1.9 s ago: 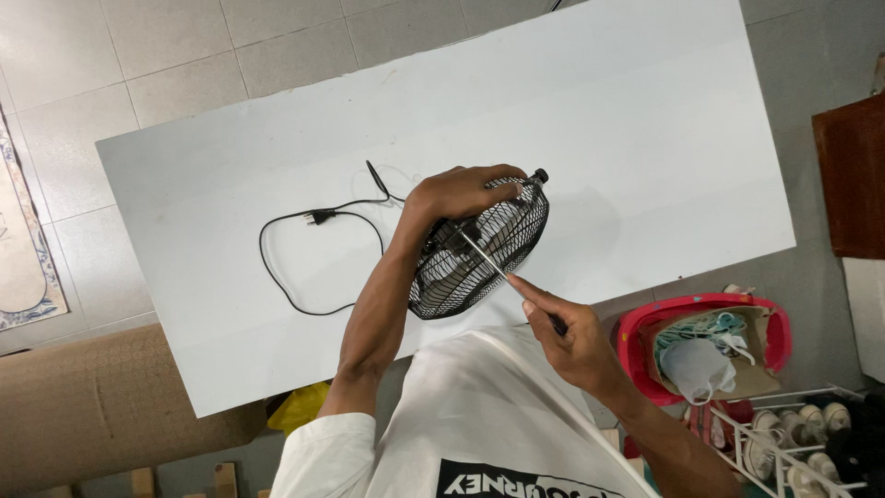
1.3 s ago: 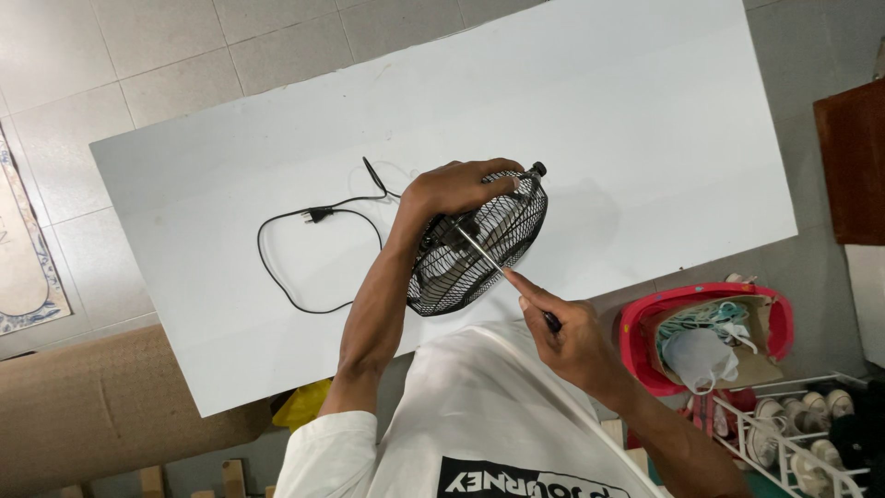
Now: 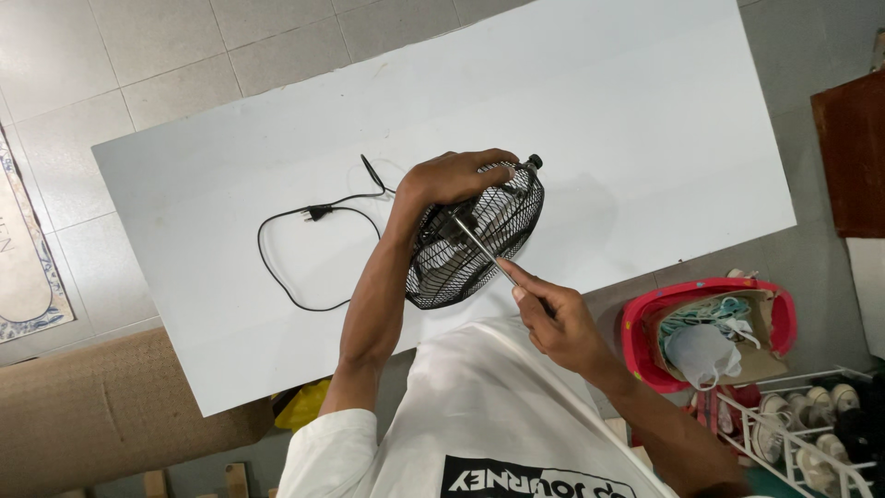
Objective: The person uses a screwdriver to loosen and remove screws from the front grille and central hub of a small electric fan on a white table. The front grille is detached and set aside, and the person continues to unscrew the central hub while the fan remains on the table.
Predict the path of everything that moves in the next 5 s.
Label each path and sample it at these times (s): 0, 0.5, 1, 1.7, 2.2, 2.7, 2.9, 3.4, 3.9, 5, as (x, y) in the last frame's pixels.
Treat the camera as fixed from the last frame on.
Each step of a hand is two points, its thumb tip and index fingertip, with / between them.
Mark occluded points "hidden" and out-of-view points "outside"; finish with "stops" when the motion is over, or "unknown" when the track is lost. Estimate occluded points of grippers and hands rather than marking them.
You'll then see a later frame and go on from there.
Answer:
long screwdriver with dark handle: (502, 266) (507, 266) (571, 236) (576, 215) (579, 212) (574, 216) (575, 215) (572, 215) stops
left hand: (510, 174)/(512, 162) (508, 174)/(507, 163) (505, 178)/(512, 163) (509, 175)/(519, 160) (510, 167)/(515, 166) (513, 167)/(501, 164) (516, 164)/(502, 170) (520, 164)/(502, 171) (520, 166)/(496, 176) (518, 169)/(502, 184)
right hand: (514, 294)/(498, 260) (528, 286)/(508, 259) (588, 251)/(568, 228) (595, 223)/(568, 205) (600, 216)/(569, 210) (598, 220)/(570, 215) (607, 229)/(573, 217) (594, 222)/(562, 208) (590, 219)/(558, 207) (581, 230)/(557, 209)

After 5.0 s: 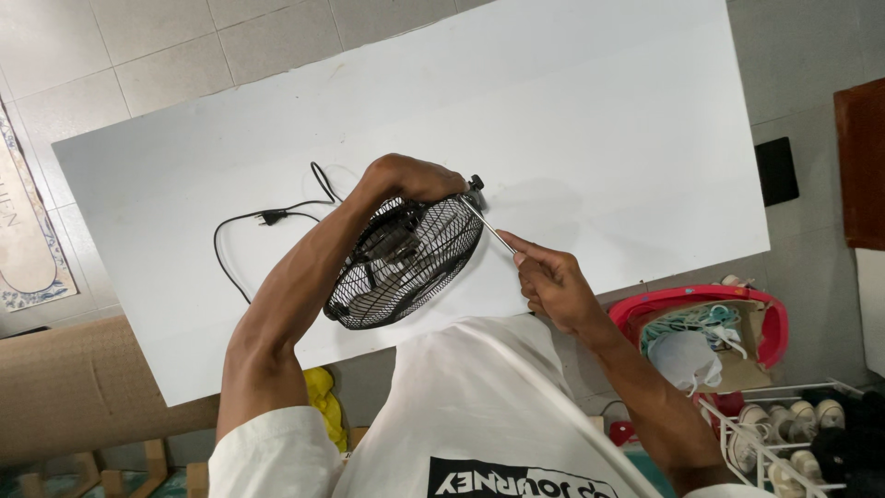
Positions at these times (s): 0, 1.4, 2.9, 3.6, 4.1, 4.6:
small black electric fan: (404, 256) (411, 252) (408, 239) (425, 238) (425, 220) (424, 208)
long screwdriver with dark handle: (506, 246) (510, 242) (471, 154) (492, 146) (506, 135) (513, 141)
left hand: (467, 189)/(457, 199) (470, 178)/(450, 176) (327, 272)/(352, 267) (335, 273)/(357, 258) (345, 246)/(345, 232) (364, 234)/(354, 221)
right hand: (518, 262)/(498, 237) (533, 245)/(504, 238) (465, 162)/(472, 186) (488, 162)/(479, 175) (497, 160)/(488, 145) (497, 166)/(493, 142)

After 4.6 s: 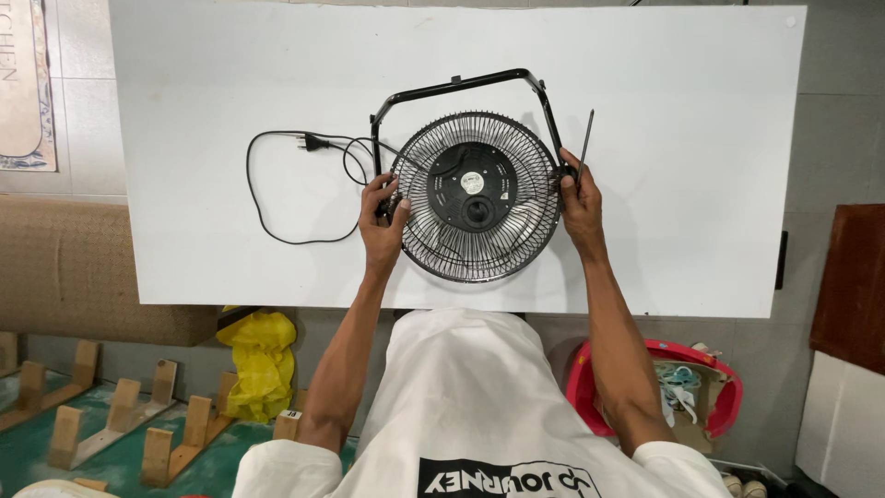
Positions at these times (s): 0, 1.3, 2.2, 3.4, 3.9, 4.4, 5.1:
long screwdriver with dark handle: (582, 158) (581, 191) (544, 204) hidden (515, 164) (508, 179) (503, 181)
left hand: (407, 202)/(399, 186) (417, 200)/(389, 169) (439, 217)/(392, 175) (487, 252)/(454, 173) (492, 251)/(453, 168) (416, 205)/(374, 199) (446, 222)/(417, 210)
right hand: (562, 175)/(559, 153) (558, 204)/(559, 182) (559, 225)/(567, 212) (508, 166)/(522, 161) (489, 145)/(515, 163) (548, 146)/(530, 172) (546, 154)/(527, 180)

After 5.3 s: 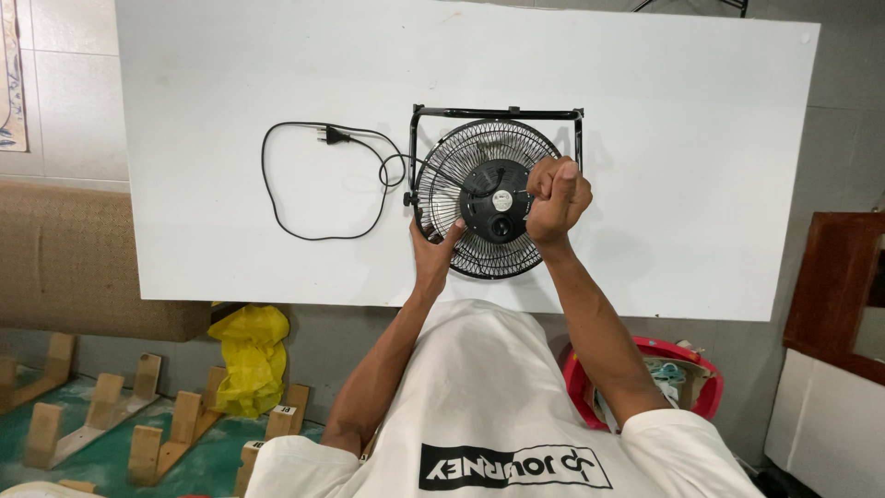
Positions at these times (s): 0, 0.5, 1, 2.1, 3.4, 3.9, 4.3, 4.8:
long screwdriver with dark handle: (528, 190) (531, 190) (529, 191) (540, 187) (551, 191) (538, 193) (526, 196) (530, 190)
left hand: (461, 222)/(426, 208) (460, 221)/(427, 207) (460, 222)/(427, 209) (465, 221)/(430, 210) (467, 223)/(405, 202) stops
right hand: (573, 167)/(551, 192) (577, 175)/(558, 207) (547, 189)/(561, 212) (543, 180)/(559, 185) (566, 194)/(575, 201) (568, 199)/(566, 207) (555, 212)/(565, 213) (546, 194)/(555, 199)

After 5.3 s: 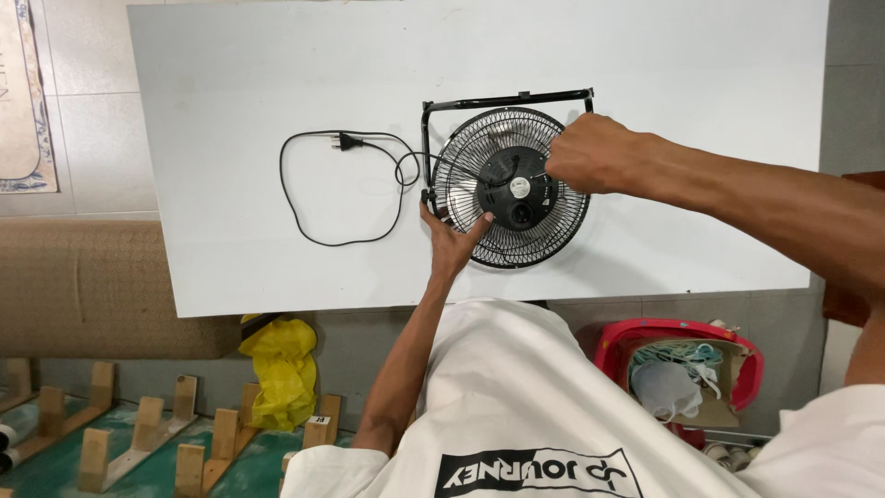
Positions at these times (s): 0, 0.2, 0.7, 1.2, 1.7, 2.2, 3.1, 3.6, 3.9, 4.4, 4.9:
long screwdriver with dark handle: (545, 174) (544, 175) (551, 174) (565, 162) (557, 173) (544, 177) (551, 174) (545, 178) (540, 181) (540, 183) (543, 175)
left hand: (490, 217)/(423, 198) (490, 216)/(422, 197) (488, 218)/(422, 198) (489, 216)/(424, 198) (489, 218)/(424, 200) (488, 216)/(424, 198) (471, 198)/(397, 194) (469, 116)/(432, 90) (454, 101)/(457, 98) (453, 101)/(453, 100) (517, 184)/(512, 146)
right hand: (583, 165)/(588, 171) (580, 178)/(593, 183) (567, 173)/(577, 173) (581, 165)/(587, 181) (595, 172)/(601, 180) (582, 181)/(595, 190) (570, 166)/(602, 170) (562, 180)/(576, 180) (553, 176)/(593, 178) (558, 176)/(592, 179) (565, 164)/(574, 174)

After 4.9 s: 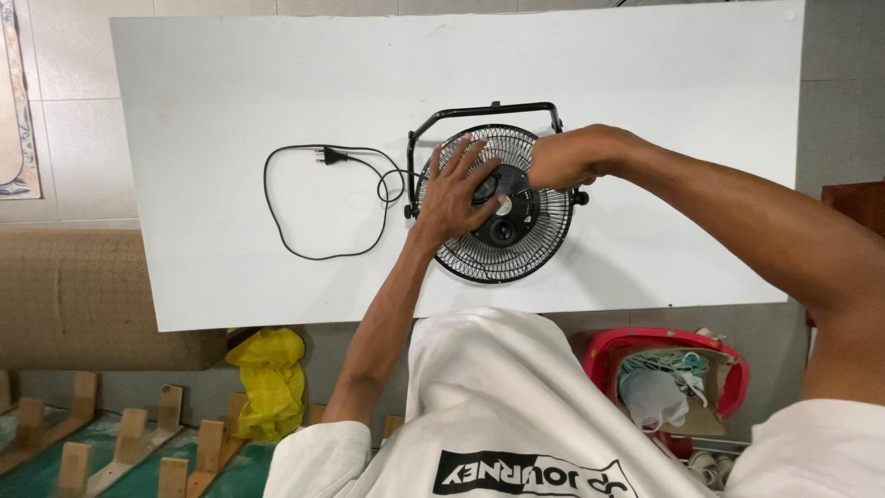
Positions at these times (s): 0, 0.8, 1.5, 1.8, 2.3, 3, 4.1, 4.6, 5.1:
long screwdriver with dark handle: (528, 190) (520, 193) (536, 171) (535, 178) (530, 186) (533, 189) (540, 191) (567, 185) (554, 182)
left hand: (503, 197)/(498, 160) (506, 208)/(507, 166) (516, 200)/(522, 185) (519, 198)/(520, 185) (485, 145)/(463, 125) stops
right hand: (549, 179)/(558, 189) (554, 200)/(562, 201) (507, 160)/(523, 166) (557, 160)/(529, 172) (571, 172)/(544, 190) (547, 187)/(574, 181) (569, 188)/(563, 210) (585, 194)/(597, 195) (563, 179)/(548, 175)

